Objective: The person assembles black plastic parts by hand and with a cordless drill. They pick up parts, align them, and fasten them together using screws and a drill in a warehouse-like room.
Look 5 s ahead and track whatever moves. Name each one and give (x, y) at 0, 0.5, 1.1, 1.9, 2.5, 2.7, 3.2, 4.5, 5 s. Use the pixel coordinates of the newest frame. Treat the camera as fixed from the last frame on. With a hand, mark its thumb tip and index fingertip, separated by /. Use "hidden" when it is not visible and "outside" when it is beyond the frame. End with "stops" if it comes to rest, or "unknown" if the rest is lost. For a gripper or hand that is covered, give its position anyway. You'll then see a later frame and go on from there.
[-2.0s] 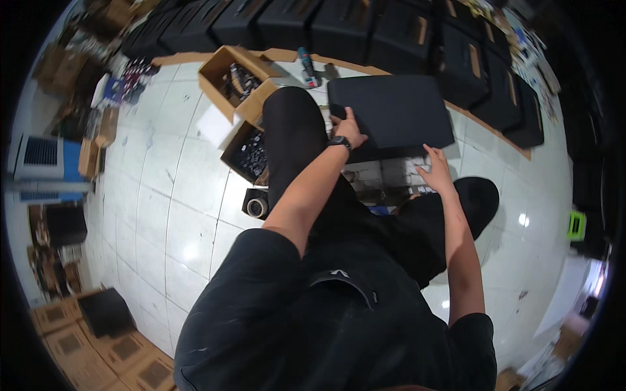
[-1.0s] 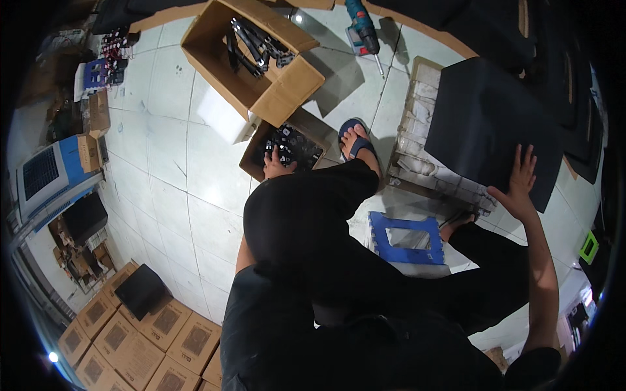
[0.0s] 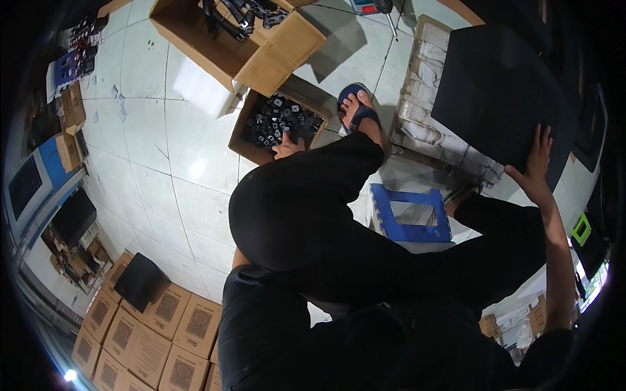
black speaker cabinet: (501, 103) (501, 103) (501, 103) (501, 103) (525, 116) (508, 100) (519, 102) (517, 95) (517, 95)
bunch of black rubber feet: hidden hidden (297, 140) (368, 142) hidden hidden hidden (537, 107) (537, 107)
left hand: (301, 141)/(288, 136) (308, 138)/(294, 131) (306, 136)/(299, 137) (352, 65)/(355, 103) (537, 104)/(521, 87) (520, 100)/(514, 86) (519, 80)/(514, 67) (232, 106)/(226, 113) (247, 137)/(245, 136)

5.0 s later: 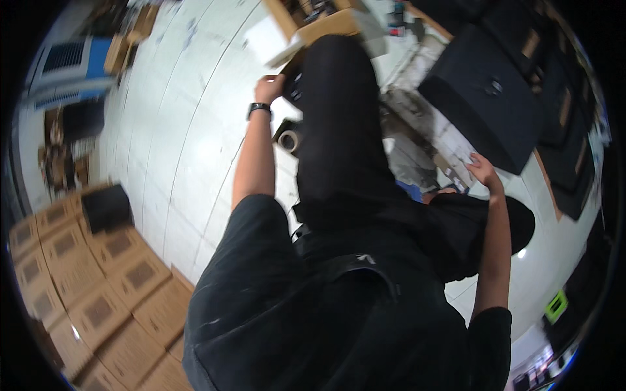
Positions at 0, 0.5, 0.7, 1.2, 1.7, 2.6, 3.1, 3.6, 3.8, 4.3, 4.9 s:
teal cordless drill: (397, 20) (397, 20) (397, 20) (397, 20) (397, 20) (397, 20) (374, 12) outside outside (473, 254) (526, 279)
tape roll holding screws: (289, 141) (292, 145) (287, 148) (288, 135) (299, 14) (519, 101) stops
left hand: (283, 77)/(279, 81) (300, 158)/(299, 153) (304, 152)/(300, 150) (300, 141)/(295, 139) (300, 34)/(300, 26) (510, 90)/(512, 81) (374, 18)/(362, 22) outside outside (456, 276)/(499, 265) (542, 154)/(558, 132)
right hand: (467, 167)/(470, 154) (493, 184)/(495, 174) (528, 207)/(530, 200) (528, 208)/(531, 205) (510, 172)/(514, 170) (554, 189)/(563, 175) (559, 133)/(566, 127) (535, 115)/(543, 108) (509, 119)/(532, 103) (449, 251)/(479, 232) (516, 291)/(530, 277)

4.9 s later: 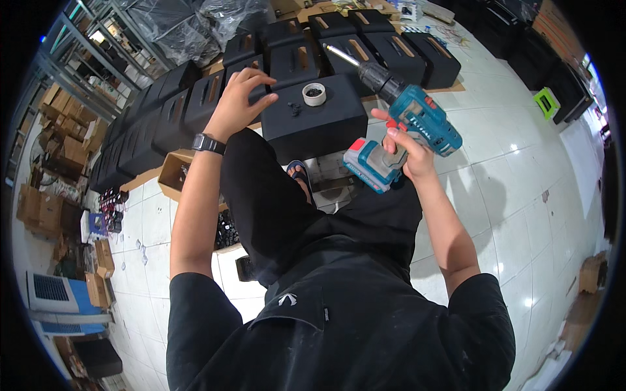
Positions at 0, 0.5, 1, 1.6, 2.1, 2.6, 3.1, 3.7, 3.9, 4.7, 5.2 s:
teal cordless drill: (411, 122) (372, 62) (333, 73) (333, 64) (329, 59) (330, 69) (331, 74) (316, 87) (323, 96) (330, 121) (333, 124)
black rubber foot: hidden hidden hidden hidden hidden (258, 137) (248, 155) stops
left hand: (275, 97)/(271, 81) (245, 129)/(236, 130) (226, 151)/(215, 158) (221, 163)/(210, 167) (259, 135)/(252, 138) (257, 137)/(253, 139) (246, 160)/(244, 157) (256, 157)/(251, 155) (254, 158)/(249, 149) (252, 159)/(248, 151) (251, 161)/(241, 153)
right hand: (389, 130)/(382, 114) (351, 61)/(347, 55) (318, 75)/(315, 71) (314, 66)/(313, 60) (317, 67)/(317, 63) (317, 77)/(318, 73) (316, 83)/(317, 76) (307, 100)/(306, 96) (306, 97)/(304, 94) (309, 95)/(308, 90) (313, 100)/(310, 95)

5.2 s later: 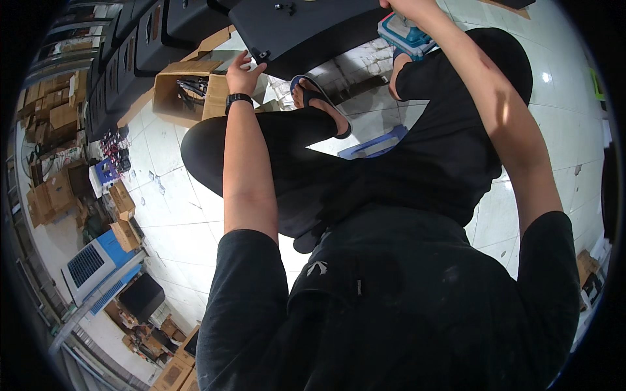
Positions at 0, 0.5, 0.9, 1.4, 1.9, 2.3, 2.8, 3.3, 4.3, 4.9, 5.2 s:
black speaker cabinet: (305, 27) (305, 27) (305, 27) (305, 27) (305, 27) (305, 27) (305, 27) (305, 27) (344, 6) (342, 2) (339, 7)
teal cordless drill: (403, 33) outside outside outside outside stops
black rubber foot: (263, 56) (329, 43) stops
left hand: (263, 66)/(248, 56) (193, 183)/(186, 178) (236, 213)/(227, 208) (241, 133)/(228, 126) (250, 120)/(235, 113) (328, 157)/(327, 150) (374, 192)/(373, 181) (355, 213)/(357, 202) (306, 81)/(301, 85) (292, 35)/(264, 10) (303, 48)/(264, 22)
right hand: outside outside outside outside (433, 51)/(430, 43) (425, 46)/(423, 40) (417, 43)/(414, 37) (409, 50)/(404, 38) (388, 71)/(377, 33) (318, 69)/(354, 32) (328, 76)/(369, 32)

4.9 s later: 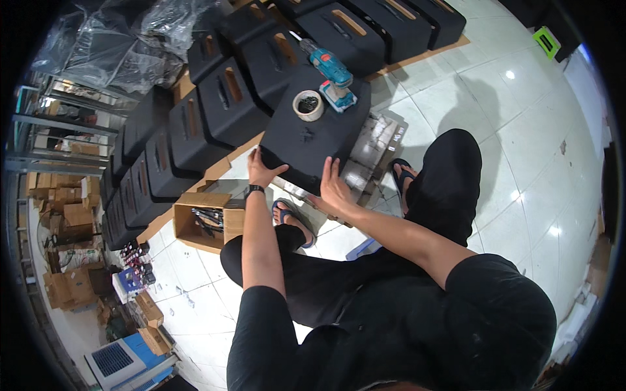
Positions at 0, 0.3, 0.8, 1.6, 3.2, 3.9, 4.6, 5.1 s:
black speaker cabinet: (315, 129) (314, 135) (314, 137) (320, 153) stops
black rubber foot: (314, 180) (314, 180) (314, 180) (376, 159) (377, 159) (372, 159) stops
left hand: (284, 169)/(255, 148) (295, 180)/(258, 161) (334, 185)/(289, 194) (376, 166)/(370, 158) (370, 186)/(377, 162) (370, 188)/(376, 164) (369, 183)/(377, 161) (286, 189)/(285, 184)
right hand: (311, 199)/(331, 159) (321, 202)/(342, 154) (366, 187)/(362, 139) (379, 180)/(364, 137) (380, 176)/(362, 138) (382, 176)/(361, 140) (380, 176)/(361, 137) (370, 157)/(370, 152)

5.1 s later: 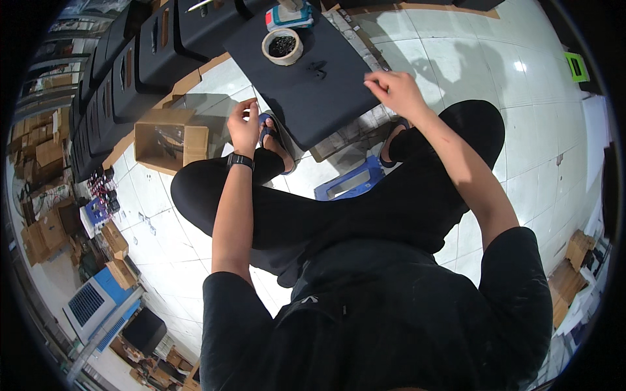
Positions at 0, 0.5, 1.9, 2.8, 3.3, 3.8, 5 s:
black rubber foot: hidden hidden hidden hidden (311, 85) (306, 122) (299, 127)
left hand: (257, 105)/(257, 99) (279, 125)/(275, 119) (315, 167)/(286, 126) (320, 157)/(282, 129) (322, 158)/(283, 128) (319, 155)/(283, 127) (304, 134)/(297, 119)
right hand: (367, 86)/(368, 80) (326, 156)/(308, 156) (333, 146)/(298, 139) (321, 139)/(298, 131) (307, 90)/(311, 82) (302, 125)/(307, 120) (335, 144)/(303, 141)

